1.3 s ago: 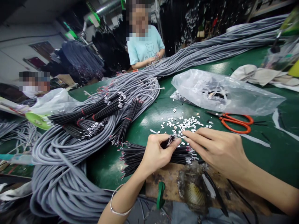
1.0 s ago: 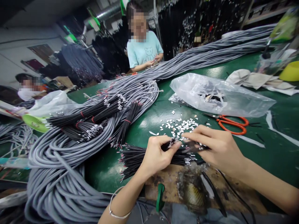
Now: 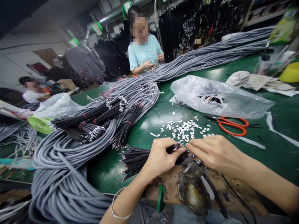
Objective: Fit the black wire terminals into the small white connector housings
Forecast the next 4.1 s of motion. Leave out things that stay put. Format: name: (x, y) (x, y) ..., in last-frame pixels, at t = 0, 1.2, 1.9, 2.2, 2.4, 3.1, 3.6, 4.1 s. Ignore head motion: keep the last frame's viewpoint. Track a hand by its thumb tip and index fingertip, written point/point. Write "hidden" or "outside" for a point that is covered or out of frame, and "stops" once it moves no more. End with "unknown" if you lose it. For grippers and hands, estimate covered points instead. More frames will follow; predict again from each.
small bunch of black wires with bare terminals: (171, 149) (168, 146) (164, 136) (167, 140) (167, 140) (165, 140) (164, 142) (165, 144)
small bunch of black wires with white connectors: (192, 153) (200, 143) (193, 149) (201, 142) (202, 143) (197, 147) (197, 146) (201, 143)
left hand: (185, 148)/(179, 154) (187, 149)/(178, 154) (173, 135)/(175, 141) (178, 139)/(173, 148) (177, 138)/(174, 148) (178, 139)/(171, 147) (178, 140)/(167, 147) (180, 141)/(178, 155)
right hand: (193, 149)/(190, 151) (187, 144)/(185, 147) (191, 148)/(186, 150) (190, 139)/(179, 133) (189, 139)/(179, 135) (186, 145)/(177, 132) (183, 142)/(177, 137) (186, 141)/(182, 138)

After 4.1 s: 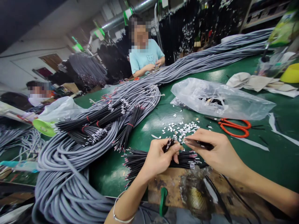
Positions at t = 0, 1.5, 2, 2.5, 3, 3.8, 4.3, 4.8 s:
small bunch of black wires with bare terminals: (167, 146) (165, 144) (176, 134) (173, 137) (175, 141) (171, 143) (168, 142) (168, 141)
small bunch of black wires with white connectors: (203, 145) (190, 154) (192, 161) (192, 161) (205, 136) (207, 143) (202, 143) (203, 143)
left hand: (182, 143)/(180, 157) (173, 148)/(173, 149) (192, 134)/(186, 144) (183, 141)/(182, 148) (184, 144)/(183, 155) (184, 142)/(181, 150) (182, 140)/(178, 145) (180, 138)/(178, 151)
right hand: (188, 143)/(183, 139) (184, 154)/(176, 145) (199, 156)/(176, 155) (195, 160)/(177, 155) (201, 137)/(192, 135) (193, 141)/(184, 137) (188, 140)/(182, 132) (189, 141)/(182, 136)

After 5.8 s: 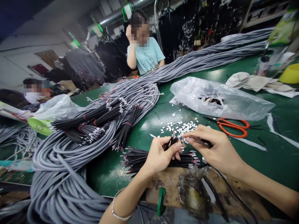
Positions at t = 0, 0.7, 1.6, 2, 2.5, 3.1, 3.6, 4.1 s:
small bunch of black wires with bare terminals: (170, 142) (166, 138) (167, 142) (166, 143) (164, 140) (169, 144) stops
left hand: (186, 142)/(181, 151) (178, 135)/(179, 137) (180, 138)/(178, 143) (180, 140)/(176, 144) (179, 138)/(178, 146) (184, 142)/(180, 156) (183, 141)/(178, 154) (185, 143)/(179, 153)
right hand: (190, 139)/(183, 138) (193, 138)/(186, 135) (186, 137)/(181, 132) (185, 139)/(179, 138) (187, 140)/(181, 138) (191, 142)/(186, 143) (190, 144)/(184, 141) (188, 143)/(183, 144)

